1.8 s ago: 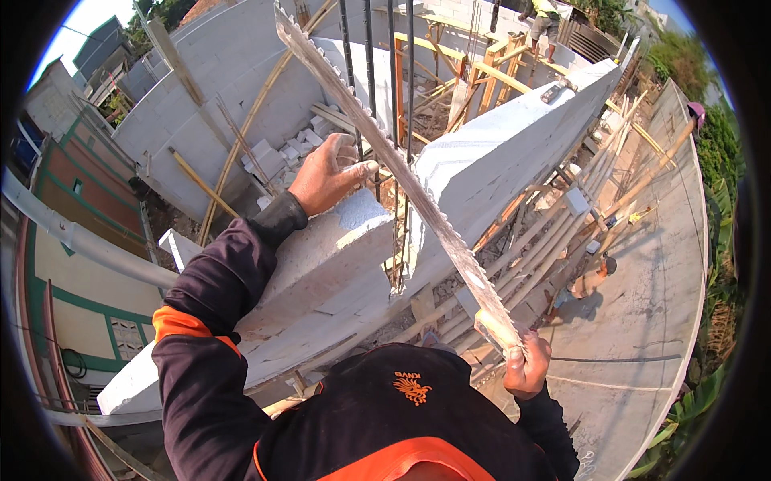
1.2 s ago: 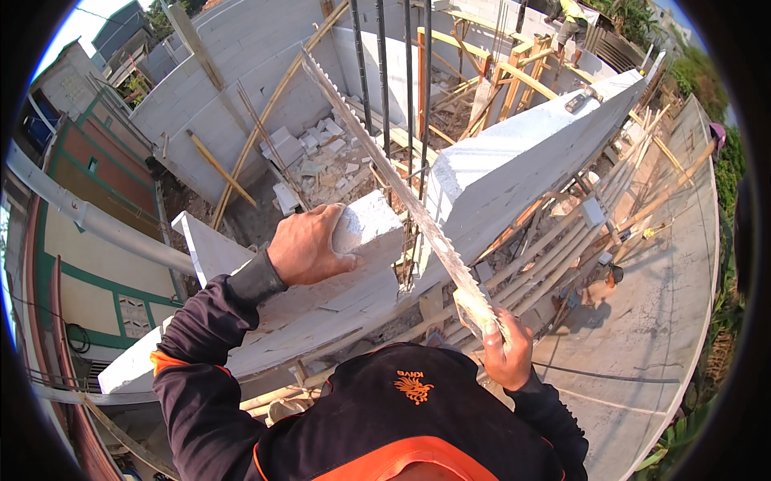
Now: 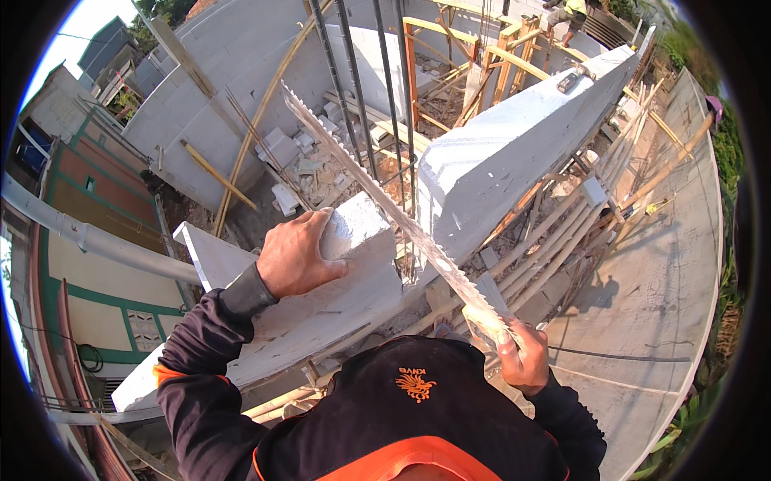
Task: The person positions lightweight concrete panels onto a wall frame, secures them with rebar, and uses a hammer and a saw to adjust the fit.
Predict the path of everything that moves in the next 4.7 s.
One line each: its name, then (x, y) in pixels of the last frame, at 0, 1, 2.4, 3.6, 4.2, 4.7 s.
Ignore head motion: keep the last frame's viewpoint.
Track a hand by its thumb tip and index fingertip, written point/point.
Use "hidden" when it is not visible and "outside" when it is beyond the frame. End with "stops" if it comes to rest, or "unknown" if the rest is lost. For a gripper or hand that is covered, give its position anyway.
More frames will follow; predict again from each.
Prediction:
large-toothed hand saw: (419, 238) (438, 238) (584, 202) (586, 159) (597, 151) (649, 140)
steel rebar cage: (379, 120) (379, 120) (382, 157) (387, 145) (392, 157) (391, 143)
left hand: (340, 269)/(324, 211) (341, 266)/(326, 210) (369, 165)/(355, 136) (386, 188)/(371, 148) (379, 189)/(365, 150) (371, 181)/(362, 146)
right hand: (501, 338)/(498, 322) (508, 341)/(507, 323) (576, 294)/(571, 282) (600, 245)/(597, 230) (608, 229)/(599, 222) (648, 183)/(642, 177)

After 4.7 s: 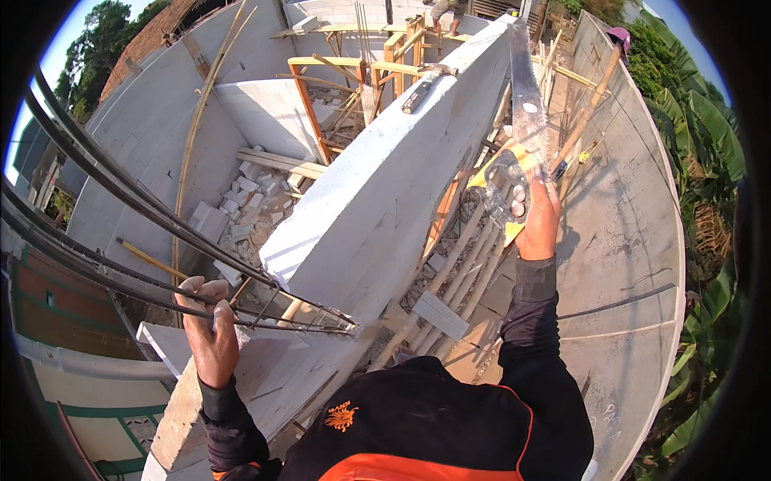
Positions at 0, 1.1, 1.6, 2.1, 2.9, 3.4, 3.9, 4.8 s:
large-toothed hand saw: (529, 120) (459, 278) (442, 297) (330, 409) stops
steel rebar cage: (217, 277) (305, 330) (272, 336) (234, 341) (235, 289) (239, 300) (231, 320) (236, 320)
left hand: (221, 308)/(204, 280) (179, 282)/(167, 260) unknown
right hand: (538, 173)/(531, 166) (450, 315)/(447, 318) (441, 332)/(438, 341) (441, 295)/(443, 292) (253, 324)/(250, 290) (183, 287)/(190, 225) (187, 296)/(191, 275) (219, 338)/(236, 263)

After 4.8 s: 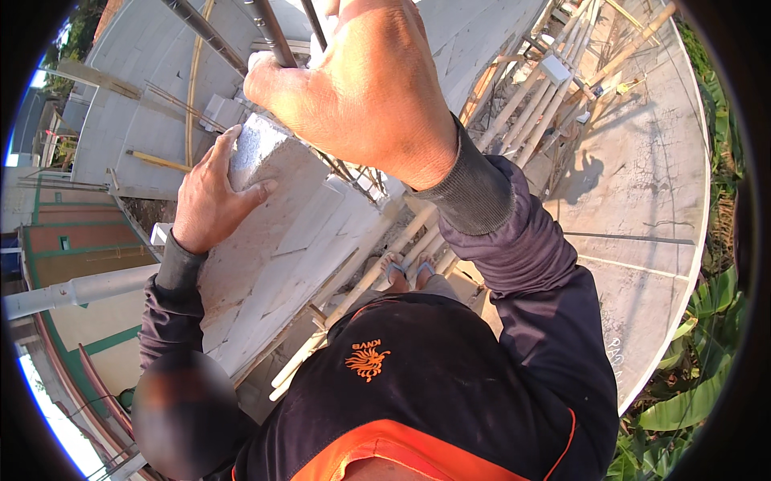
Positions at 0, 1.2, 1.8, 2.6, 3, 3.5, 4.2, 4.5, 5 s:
steel rebar cage: (289, 60) (519, 107) (556, 214) (555, 257) (564, 292) (510, 143) (404, 64) (354, 54) (328, 51)
right hand: (263, 62)/outside (481, 131)/(565, 43) (570, 254)/(638, 182) (566, 301)/(646, 262) (594, 325)/(643, 309) (486, 153)/(580, 101) (344, 50)/outside (275, 66)/outside outside

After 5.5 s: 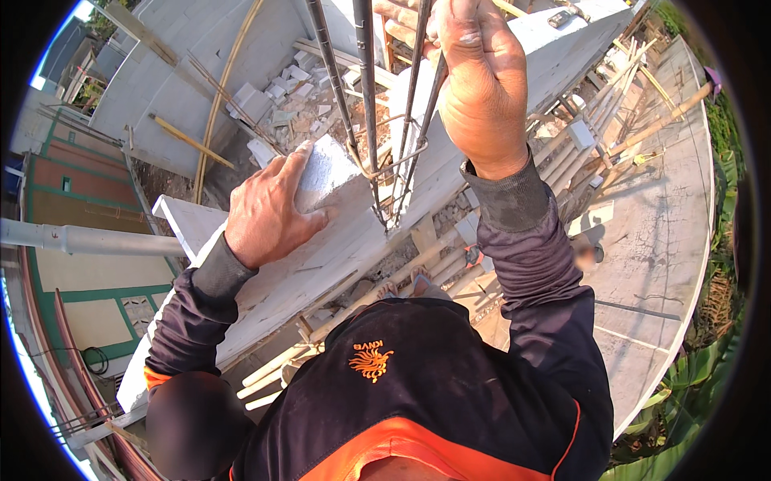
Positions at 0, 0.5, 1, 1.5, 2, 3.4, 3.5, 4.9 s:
steel rebar cage: (385, 96) (369, 91) (363, 89) (372, 99) (378, 109) (390, 118) (253, 102) (253, 102)
right hand: (455, 7)/(425, 15) outside (383, 4)/outside outside (396, 45)/(399, 22) (443, 72)/(429, 7) (478, 75)/(471, 18) (498, 223)/(499, 222)

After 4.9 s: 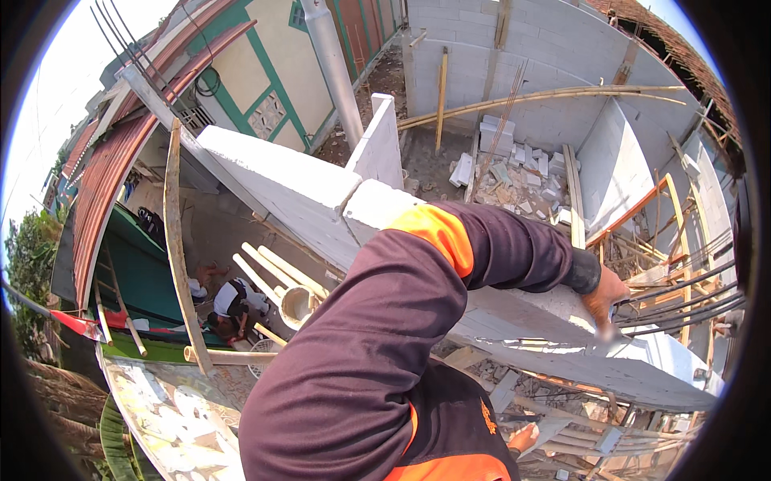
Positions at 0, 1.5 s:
left hand: (599, 341)/(617, 299) (608, 354)/(624, 317)
right hand: (537, 422)/(536, 422) (675, 315)/(697, 323)

